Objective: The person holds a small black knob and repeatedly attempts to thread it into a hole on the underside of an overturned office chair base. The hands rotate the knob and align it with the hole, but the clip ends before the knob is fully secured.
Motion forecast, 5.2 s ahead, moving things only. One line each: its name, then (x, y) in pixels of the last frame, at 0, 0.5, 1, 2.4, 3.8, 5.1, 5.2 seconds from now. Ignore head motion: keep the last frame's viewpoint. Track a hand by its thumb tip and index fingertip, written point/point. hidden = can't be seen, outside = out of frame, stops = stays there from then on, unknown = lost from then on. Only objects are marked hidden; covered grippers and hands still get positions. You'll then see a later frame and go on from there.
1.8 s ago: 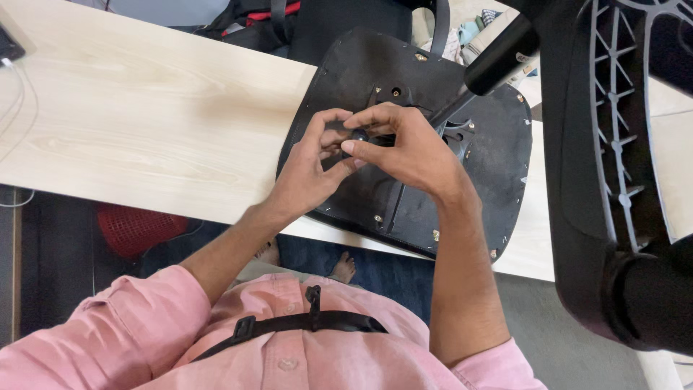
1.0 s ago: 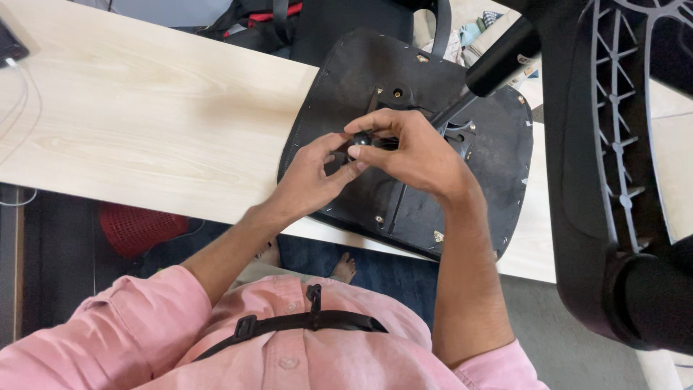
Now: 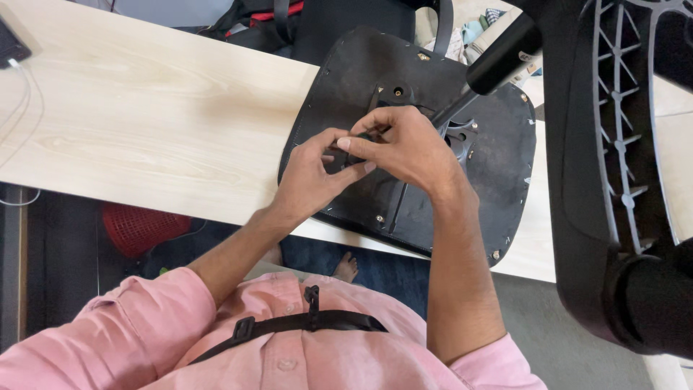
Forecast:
left hand: (367, 168)/(356, 142) (366, 160)/(365, 132) (362, 173)/(358, 141) (362, 167)/(364, 138) (368, 179)/(358, 145) (361, 170)/(359, 129) (362, 176)/(355, 127)
right hand: (351, 149)/(363, 141) (345, 148)/(342, 124) (354, 152)/(351, 135) (346, 150)/(336, 126) (351, 147)/(354, 141) (352, 149)/(343, 128) (352, 148)/(349, 130)

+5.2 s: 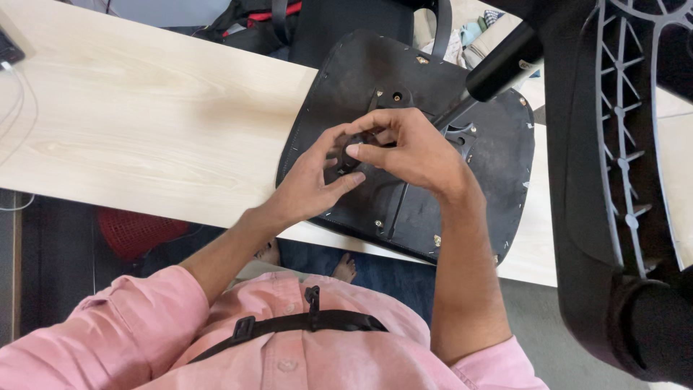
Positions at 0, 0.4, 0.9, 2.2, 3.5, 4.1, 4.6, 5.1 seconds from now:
small black knob: (358, 141) (359, 143) (355, 141) (357, 140) (357, 147) (375, 122) (386, 115) (390, 104)
left hand: (359, 178)/(352, 129) (364, 179)/(354, 131) (359, 170)/(350, 130) (358, 170)/(354, 123) (352, 182)/(345, 136) (369, 149)/(369, 121) (381, 142)/(381, 120) (376, 136)/(375, 122)
right hand: (349, 151)/(346, 132) (348, 152)/(345, 139) (344, 154)/(349, 144) (348, 148)/(340, 135) (343, 160)/(345, 151) (373, 126)/(367, 108) (386, 120)/(385, 102) (392, 108)/(384, 90)

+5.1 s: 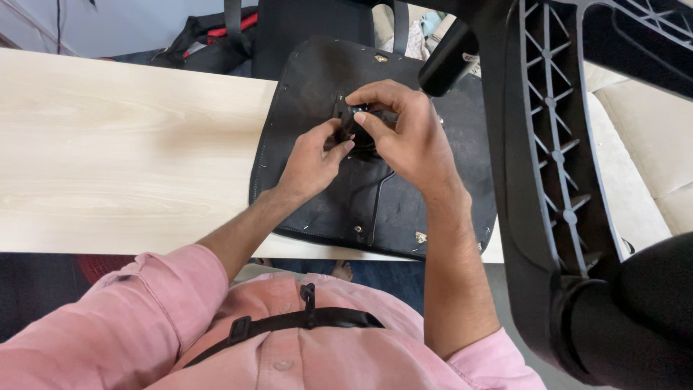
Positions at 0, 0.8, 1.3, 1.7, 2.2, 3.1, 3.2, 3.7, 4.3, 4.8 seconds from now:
small black knob: (361, 113) (355, 123) (353, 137) (356, 146) (349, 133) (352, 128) (353, 123) (358, 119) stops
left hand: (350, 144)/(349, 131) (357, 151)/(349, 131) (357, 162)/(345, 136) (363, 171)/(353, 141) (354, 157)/(342, 114) (352, 159)/(346, 113) (353, 158)/(348, 124) (357, 146)/(354, 124) (361, 146)/(356, 130) (360, 139)/(354, 123)
right hand: (360, 118)/(351, 101) (345, 132)/(352, 115) (349, 148)/(347, 131) (356, 159)/(356, 145) (334, 140)/(342, 123) (339, 136)/(341, 116) (336, 130)/(353, 117) (338, 132)/(338, 110) (346, 133)/(350, 110) (347, 126)/(349, 101)

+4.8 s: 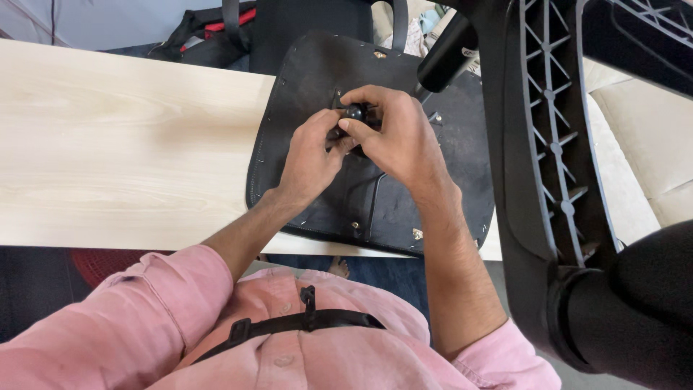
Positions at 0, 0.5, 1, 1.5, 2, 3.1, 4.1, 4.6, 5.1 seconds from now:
small black knob: (354, 113) (354, 114) (368, 114) (373, 115) (372, 116) (370, 114) (353, 112) (353, 114) (358, 116)
left hand: (358, 135)/(351, 119) (357, 140)/(354, 123) (364, 140)/(360, 121) (373, 145)/(365, 118) (374, 139)/(368, 109) (369, 137)/(361, 97) (365, 141)/(351, 100) (358, 133)/(349, 98) (364, 147)/(355, 98)
right hand: (344, 121)/(346, 96) (342, 123)/(342, 99) (354, 120)/(358, 106) (361, 116)/(367, 110) (356, 118)/(359, 106) (356, 118)/(362, 105) (347, 119)/(349, 101) (343, 125)/(346, 103) (342, 124)/(345, 103)

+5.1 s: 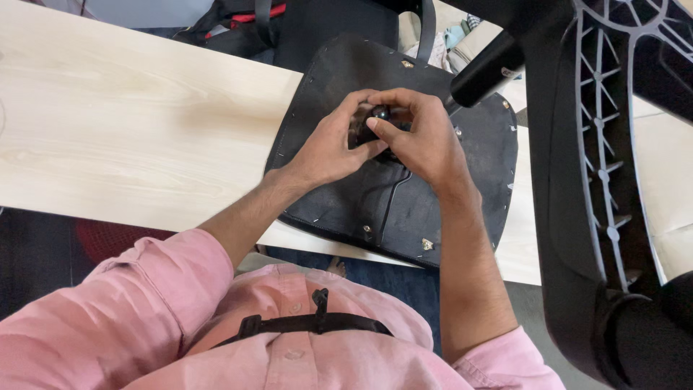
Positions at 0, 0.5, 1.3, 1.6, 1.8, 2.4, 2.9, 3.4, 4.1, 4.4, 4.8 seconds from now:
small black knob: (381, 114) (385, 109) (392, 114) (395, 114) (399, 115) (402, 115) (403, 120) (405, 118) (398, 119) stops
left hand: (384, 145)/(380, 96) (380, 132)/(382, 92) (383, 137)/(387, 113) (387, 139)/(387, 122) (386, 138)/(392, 118) (392, 142)/(394, 115) (398, 148)/(391, 126) (398, 142)/(396, 116) (396, 143)/(392, 124) (402, 149)/(392, 123) (401, 146)/(391, 123)
right hand: (365, 120)/(370, 99) (375, 122)/(377, 96) (372, 114)/(370, 94) (376, 116)/(383, 100) (386, 113)/(385, 103) (389, 122)/(388, 101) (387, 124)/(394, 117) (385, 119)/(389, 104) (379, 121)/(390, 113) (390, 118)/(402, 117) (388, 117)/(396, 119)

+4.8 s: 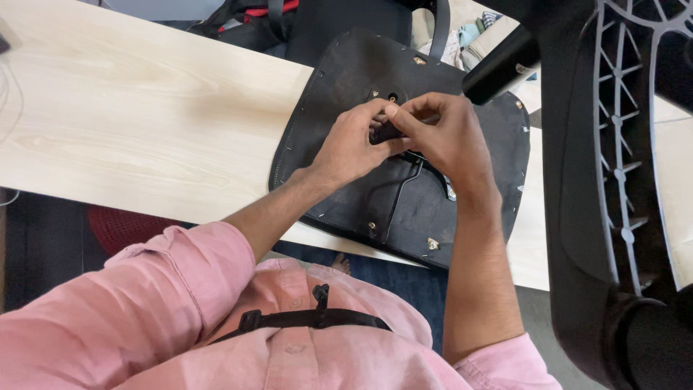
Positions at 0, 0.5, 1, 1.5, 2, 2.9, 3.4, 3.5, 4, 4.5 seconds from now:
left hand: (407, 144)/(397, 120) (408, 140)/(408, 93) (409, 148)/(405, 96) (407, 147)/(399, 96) (404, 133)/(400, 90) (407, 141)/(400, 92) (405, 141)/(395, 96) (408, 135)/(401, 90) stops
right hand: (394, 113)/(403, 116) (392, 115)/(390, 106) (399, 119)/(397, 107) (393, 119)/(397, 114) (392, 117)/(398, 106) (398, 114)/(400, 104) (398, 115)/(406, 110) (396, 114)/(401, 103) (397, 110)/(397, 100) (399, 117)/(404, 113)

